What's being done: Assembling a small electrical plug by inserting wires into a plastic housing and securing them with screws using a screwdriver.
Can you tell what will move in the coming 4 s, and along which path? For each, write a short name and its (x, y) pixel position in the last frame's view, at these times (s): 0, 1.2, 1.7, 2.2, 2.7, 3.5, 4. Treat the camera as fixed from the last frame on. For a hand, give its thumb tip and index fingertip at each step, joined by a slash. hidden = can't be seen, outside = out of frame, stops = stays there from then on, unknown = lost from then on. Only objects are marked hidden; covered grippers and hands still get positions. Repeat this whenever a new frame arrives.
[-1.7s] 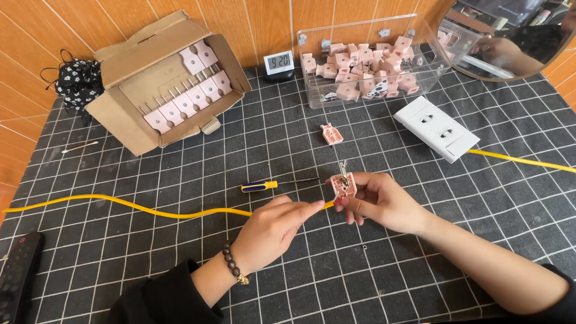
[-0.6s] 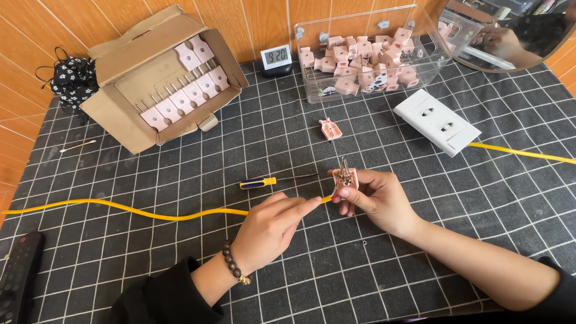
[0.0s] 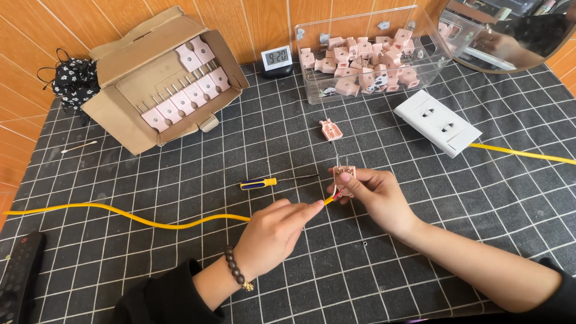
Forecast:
pink plug body with prongs: (344, 177) (323, 211) (321, 214) (319, 218) (317, 219) (318, 216) (316, 220)
left hand: (305, 218)/(321, 203) (312, 207)/(319, 195) (312, 207)/(317, 200) (311, 205)/(312, 204) stops
right hand: (343, 176)/(329, 185) (317, 206)/(305, 201) (316, 206)/(303, 200) (312, 212)/(302, 208) (311, 215)/(302, 211) (314, 208)/(301, 207) (310, 218)/(302, 215)

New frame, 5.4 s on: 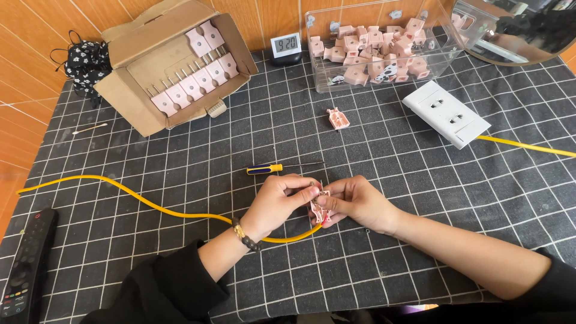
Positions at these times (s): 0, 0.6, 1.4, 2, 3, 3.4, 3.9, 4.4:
pink plug body with prongs: (320, 206) (328, 197) (330, 196) (329, 195) (329, 196) (329, 196) (331, 191) (337, 194)
pink plug cover: (337, 118) (337, 118) (328, 131) (310, 134) (288, 134) (282, 136) (275, 138) (330, 196)
yellow electrical cable: (176, 214) (176, 211) (151, 196) (163, 202) (160, 201) (164, 202) (156, 200) (178, 206)
left hand: (318, 188)/(321, 180) (305, 168)/(312, 159) (324, 126)/(320, 118) (307, 143)/(316, 125) (286, 139)/(286, 135) (277, 148)/(276, 136) (273, 152)/(281, 132) (324, 213)/(339, 191)
right hand: (313, 201)/(310, 206) (321, 190)/(316, 196) (324, 189)/(317, 191) (322, 191)/(315, 192) (323, 191)/(315, 191) (324, 191)/(315, 192) (327, 184)/(318, 188) (327, 189)/(321, 188)

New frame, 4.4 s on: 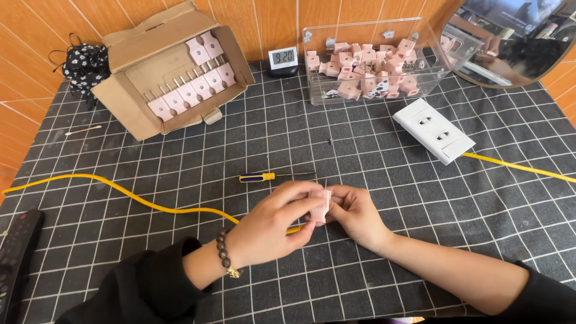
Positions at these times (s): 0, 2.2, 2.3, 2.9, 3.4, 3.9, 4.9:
pink plug body with prongs: (325, 204) (319, 202) (319, 201) (322, 199) (323, 195) (341, 170) (334, 182)
pink plug cover: (318, 206) (320, 204) (320, 203) (321, 201) (322, 196) (341, 171) (335, 185)
yellow electrical cable: (167, 211) (169, 205) (169, 204) (168, 206) (166, 205) (174, 191) (179, 196)
left hand: (311, 222)/(327, 201) (31, 280)/(1, 261) (30, 285)/outside unknown
right hand: (315, 199)/(310, 198) (314, 214)/(307, 200) (315, 212)/(308, 199) (313, 209)/(309, 191) (315, 202)/(311, 191) (335, 176)/(327, 170) (322, 193)/(328, 188)

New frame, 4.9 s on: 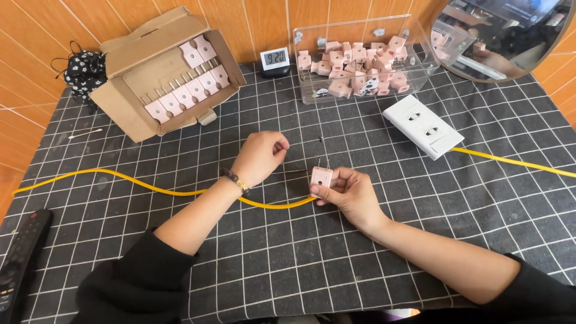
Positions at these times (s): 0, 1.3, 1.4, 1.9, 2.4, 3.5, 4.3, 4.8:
pink plug body with prongs: (321, 177) (296, 260) (296, 259) (320, 178) (315, 173) (311, 178) (308, 179) (314, 174)
pink plug cover: (320, 180) hidden hidden (320, 181) (315, 176) (310, 182) (308, 183) (314, 177)
small metal screw: (320, 139) (323, 141) (322, 144) (314, 159) (305, 181) (310, 184) (308, 184) (313, 179)
left hand: (284, 151)/(287, 148) (316, 141)/(311, 147) (309, 140)/(308, 148) (284, 177)/(289, 170) (302, 184)/(307, 177) (294, 171)/(297, 167) (268, 167)/(273, 164) (299, 180)/(297, 172)
right hand: (309, 188)/(316, 184) (298, 250)/(295, 248) (298, 251)/(294, 247) (308, 190)/(317, 186) (305, 185)/(304, 175) (303, 192)/(300, 176) (304, 193)/(300, 175) (309, 188)/(310, 171)

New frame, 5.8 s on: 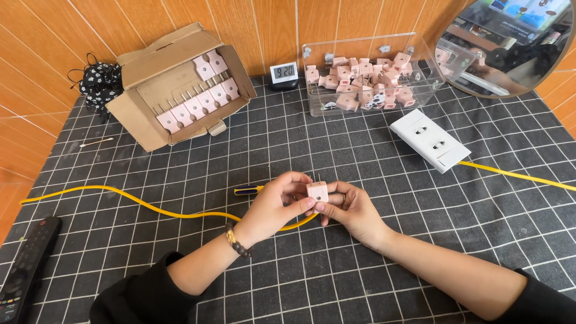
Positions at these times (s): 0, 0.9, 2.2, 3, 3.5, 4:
pink plug body with prongs: (318, 192) (336, 170) stops
pink plug cover: (318, 195) (335, 173) (339, 169) (337, 171) stops
yellow electrical cable: (173, 215) (178, 204) (179, 202) (178, 198) stops
yellow and blue screwdriver: (251, 190) (268, 194) (294, 191) (300, 193) stops
small metal screw: (319, 197) (336, 176) (339, 171) (336, 173) stops
left hand: (316, 204)/(314, 181) (270, 204)/(277, 182) (290, 194)/(300, 187) (297, 200)/(303, 193) (301, 210)/(307, 201) (308, 207)/(308, 187)
right hand: (312, 206)/(312, 194) (328, 180)/(333, 176) (330, 176)/(334, 173) (329, 178)/(336, 175) (333, 179)/(341, 178) (332, 182)/(339, 179)

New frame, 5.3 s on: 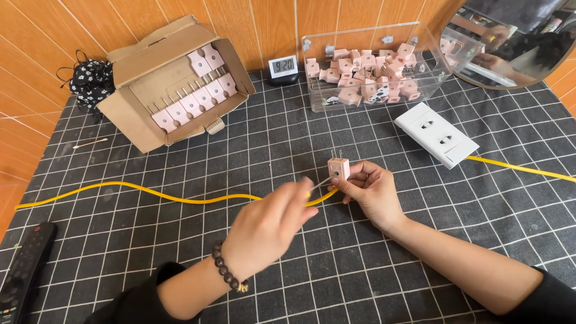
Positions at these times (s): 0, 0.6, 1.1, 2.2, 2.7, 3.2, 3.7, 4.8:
yellow and blue screwdriver: (307, 193) (315, 195) (301, 194) (306, 193) (302, 193) (298, 184) (298, 184) (306, 198)
small metal screw: (336, 174) (334, 175) (333, 176) (332, 174) (344, 166) (344, 166) (344, 165) (337, 173)
left hand: (312, 208)/(307, 189) (317, 213)/(314, 204) (310, 207)/(301, 187) (304, 200)/(313, 198) (302, 200)/(307, 185) (298, 191)/(304, 175) (298, 190)/(299, 178) (298, 203)/(313, 196)
right hand: (335, 181)/(342, 177) (333, 182)/(340, 178) (332, 184)/(339, 180) (330, 180)/(337, 174) (338, 172)/(342, 163) (339, 171)/(339, 160) (337, 171)/(336, 159) (335, 182)/(336, 167)

